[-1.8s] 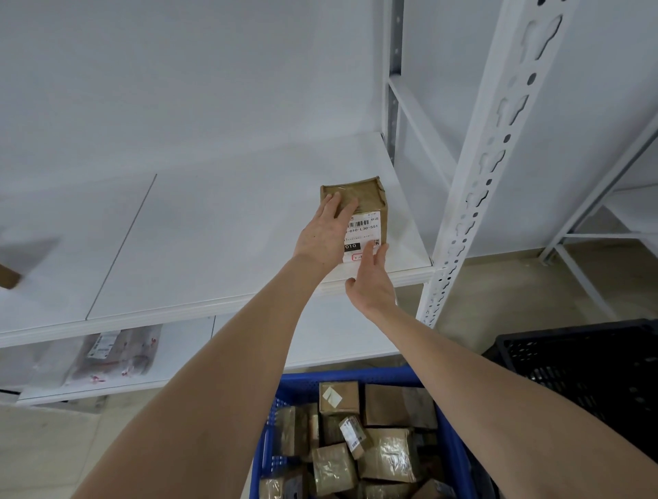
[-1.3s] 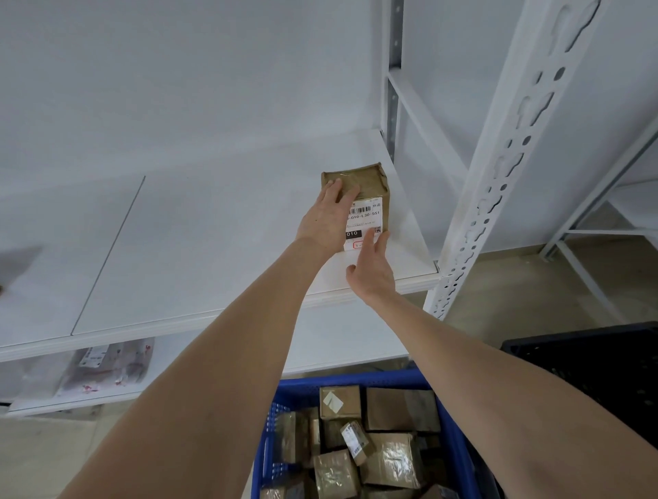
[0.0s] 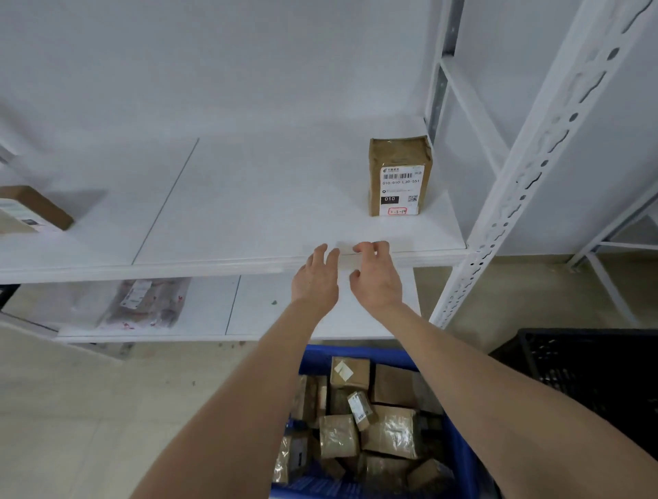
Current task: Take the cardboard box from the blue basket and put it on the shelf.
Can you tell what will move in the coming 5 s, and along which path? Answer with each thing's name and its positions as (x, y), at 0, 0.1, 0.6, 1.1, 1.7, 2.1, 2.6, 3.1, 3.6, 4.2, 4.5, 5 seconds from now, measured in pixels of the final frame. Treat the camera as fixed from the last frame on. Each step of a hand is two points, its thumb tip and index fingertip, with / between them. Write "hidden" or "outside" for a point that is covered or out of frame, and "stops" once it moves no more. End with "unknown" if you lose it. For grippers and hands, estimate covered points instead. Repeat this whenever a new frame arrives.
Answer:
wide taped brown box with 010 label: (350, 372) (350, 372) (350, 372) (350, 370) (336, 372) (311, 352) (270, 360) (216, 267) (196, 223) (75, 165) outside hidden
left hand: (324, 280)/(334, 244) (317, 302)/(326, 270) (316, 389)/(317, 375) (340, 373)/(324, 368) (321, 366)/(312, 375) (280, 352)/(282, 372) (245, 364)/(252, 380) (187, 276)/(189, 279) (149, 217)/(131, 220) outside outside unknown
right hand: (359, 271)/(357, 247) (348, 290)/(347, 272) (353, 383)/(348, 364) (344, 381)/(368, 369) (350, 346)/(352, 363) (329, 352)/(329, 358) (293, 361)/(300, 365) (253, 325)/(252, 309) (243, 293)/(242, 273) (173, 259)/(187, 200) outside/(45, 156) outside

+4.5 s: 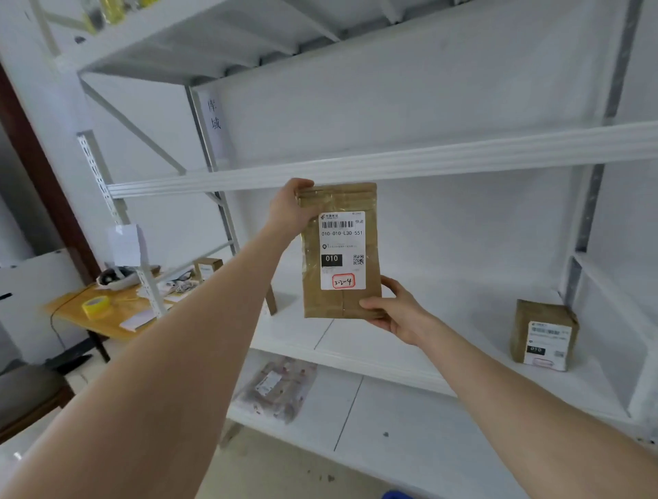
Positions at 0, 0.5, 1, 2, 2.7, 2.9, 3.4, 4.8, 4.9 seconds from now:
wide taped brown box with 010 label: (341, 251) (226, 182) (192, 123) (214, 110) (223, 125) (224, 125) (224, 126) (255, 127) (257, 126)
left hand: (324, 205)/(311, 185) (187, 145)/(169, 115) (155, 104)/(128, 76) (184, 95)/(168, 63) (190, 107)/(180, 80) (190, 107)/(176, 72) (196, 117)/(187, 81) (224, 114)/(222, 85) (225, 113)/(224, 85)
right hand: (358, 303)/(371, 278) (241, 230)/(268, 220) (210, 164)/(233, 152) (213, 148)/(231, 142) (218, 161)/(237, 153) (222, 163)/(239, 153) (224, 162)/(216, 131) (247, 152)/(253, 140) (249, 154)/(256, 144)

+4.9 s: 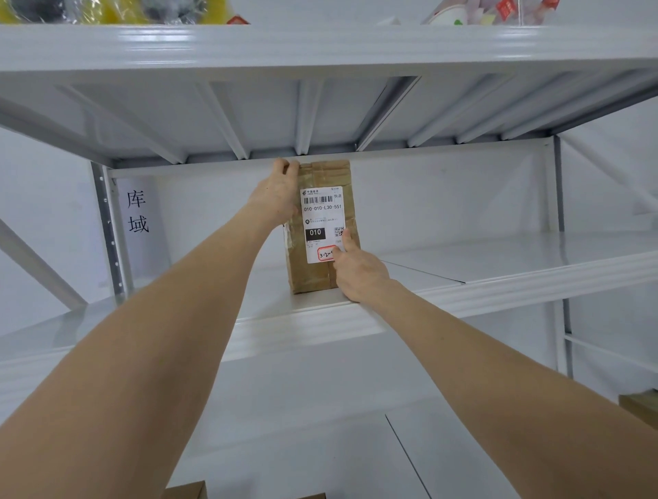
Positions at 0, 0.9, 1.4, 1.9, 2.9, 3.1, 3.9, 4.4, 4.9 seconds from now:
wide taped brown box with 010 label: (322, 226) (313, 228) outside stops
left hand: (287, 206)/(290, 166) (297, 213)/(305, 179) (395, 289)/(407, 266) outside outside outside outside outside outside
right hand: (343, 267)/(337, 252) (343, 271)/(337, 252) (420, 311)/(418, 290) outside outside outside outside outside outside

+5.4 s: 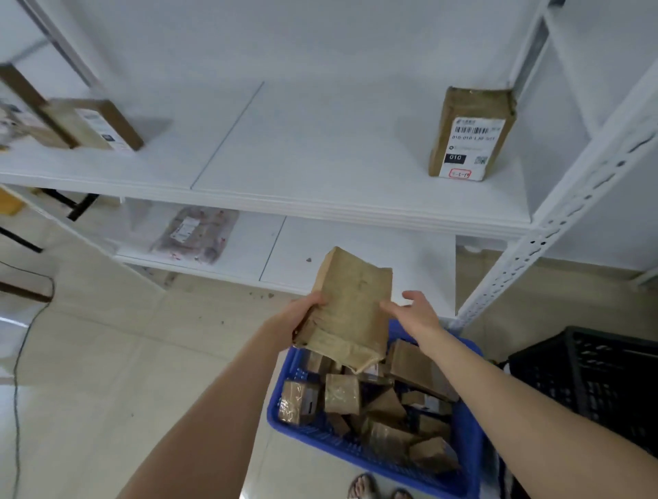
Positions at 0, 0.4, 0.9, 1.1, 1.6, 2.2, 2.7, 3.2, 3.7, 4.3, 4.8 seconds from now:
narrow taped brown box with long label: (347, 309) (352, 272) (335, 246) (338, 235) (340, 220) (314, 194) (288, 170) (190, 61) outside hidden hidden
left hand: (328, 302)/(328, 313) (301, 286)/(312, 259) (295, 218)/(308, 232) (286, 214)/(306, 209) (294, 214)/(295, 229) (314, 186)/(302, 181) (274, 156)/(284, 157) outside outside unknown
right hand: (381, 297)/(403, 291) (360, 279)/(369, 259) (399, 252)/(379, 202) (385, 203)/(379, 233) (375, 204)/(387, 227) (365, 202)/(345, 234) (334, 176)/(334, 180) (248, 148)/(255, 133) (131, 96)/(145, 93) outside outside

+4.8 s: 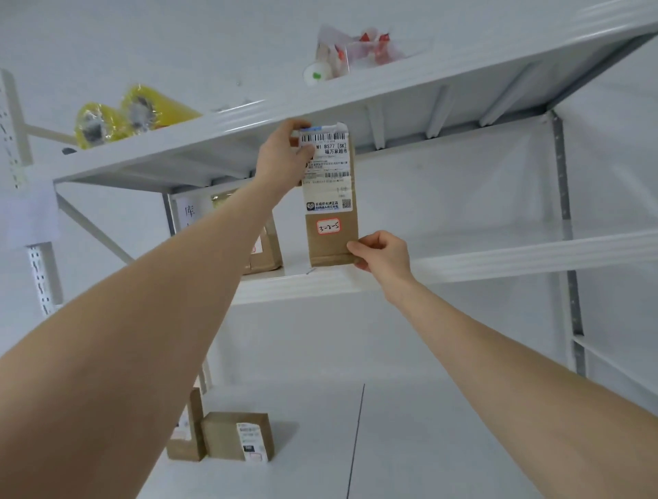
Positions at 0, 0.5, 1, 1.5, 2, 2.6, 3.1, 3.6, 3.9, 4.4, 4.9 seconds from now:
narrow taped brown box with long label: (329, 196) (287, 211) (287, 226) (283, 227) (279, 227) (285, 227) (290, 227) (291, 227) (289, 226) (279, 227) (280, 227)
left hand: (306, 144)/(307, 125) (267, 173)/(266, 158) (275, 191)/(272, 176) (279, 189)/(282, 176) (277, 188)/(282, 176) (274, 193)/(286, 176) (276, 199)/(291, 179) (278, 203)/(292, 182) (281, 206)/(287, 178) (272, 216)/(279, 189) (297, 245)/(301, 222)
right hand: (349, 246)/(360, 248) (306, 249)/(313, 238) (304, 259)/(315, 247) (302, 262)/(311, 242) (296, 255)/(286, 217) (302, 246)/(292, 217) (298, 241)/(295, 219) (301, 248)/(297, 226) (302, 250)/(297, 230) (305, 255)/(297, 234) (317, 270)/(314, 251)

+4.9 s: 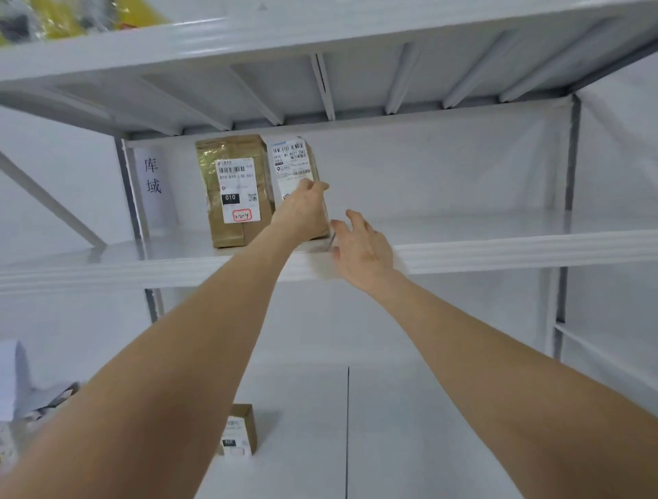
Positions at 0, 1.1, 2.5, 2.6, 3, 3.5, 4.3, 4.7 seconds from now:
left hand: (318, 210)/(322, 182) outside outside outside outside outside outside/(493, 473) (511, 463)/(486, 420)
right hand: (342, 243)/(336, 219) outside outside outside outside outside outside outside

